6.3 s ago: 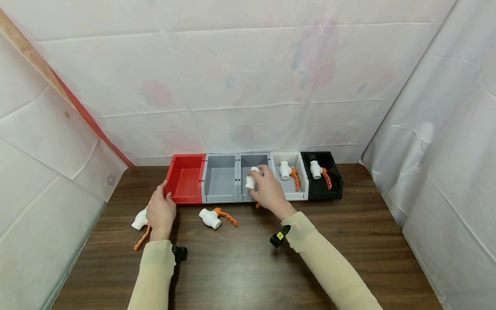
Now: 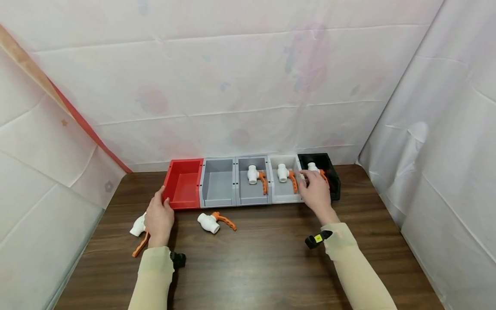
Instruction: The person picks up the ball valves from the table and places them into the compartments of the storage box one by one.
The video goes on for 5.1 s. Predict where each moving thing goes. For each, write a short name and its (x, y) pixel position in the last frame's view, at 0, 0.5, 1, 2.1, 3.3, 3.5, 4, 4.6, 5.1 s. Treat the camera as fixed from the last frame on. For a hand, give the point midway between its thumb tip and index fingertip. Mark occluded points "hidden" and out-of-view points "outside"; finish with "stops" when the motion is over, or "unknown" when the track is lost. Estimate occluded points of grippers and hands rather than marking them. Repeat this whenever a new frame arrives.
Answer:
left hand: (157, 193) (156, 193) (157, 193) (158, 193) (180, 205) (188, 207) (207, 220) (211, 224) (210, 225)
right hand: (295, 176) (332, 180) stops

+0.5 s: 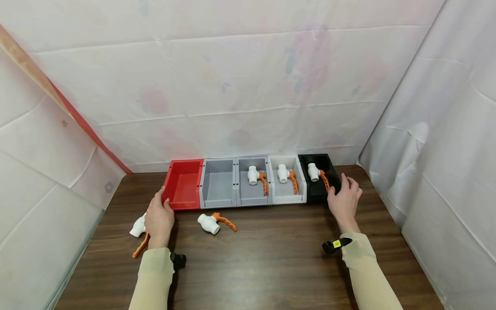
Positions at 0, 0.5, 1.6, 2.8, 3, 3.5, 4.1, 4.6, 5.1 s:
left hand: (157, 194) (157, 194) (158, 193) (180, 206) (188, 208) (207, 220) (211, 225) stops

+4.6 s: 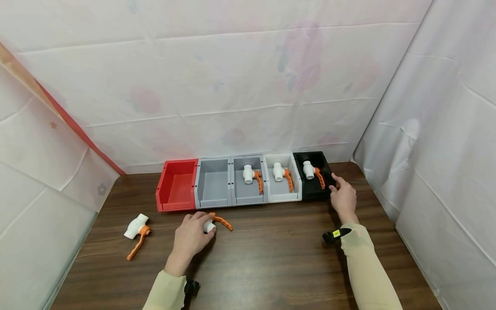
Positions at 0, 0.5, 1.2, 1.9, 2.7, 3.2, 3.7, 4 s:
white ball valve with orange handle: (208, 222) (209, 222) (208, 221) (206, 214) (204, 193) (205, 183) (211, 177) (214, 178)
left hand: (206, 225) (207, 224) (204, 222) (200, 214) (199, 194) (199, 185) (206, 181) (210, 182)

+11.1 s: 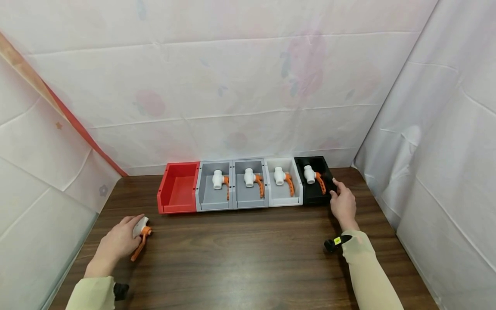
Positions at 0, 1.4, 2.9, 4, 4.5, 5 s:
white ball valve with orange handle: (141, 229) (142, 227) (157, 195) (178, 178) (185, 176) (187, 177)
left hand: (131, 228) (134, 225) (149, 192) (168, 175) (174, 174) (176, 176)

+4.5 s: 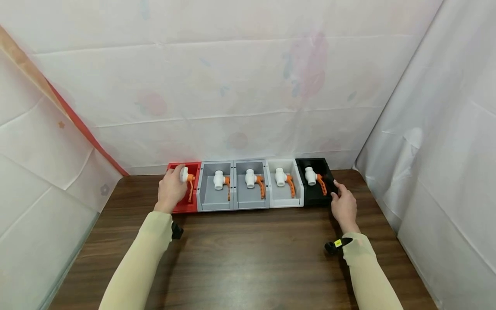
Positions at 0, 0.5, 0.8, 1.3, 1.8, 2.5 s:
left hand: (176, 174) (177, 176) (179, 182) (180, 185) (180, 186) (180, 181)

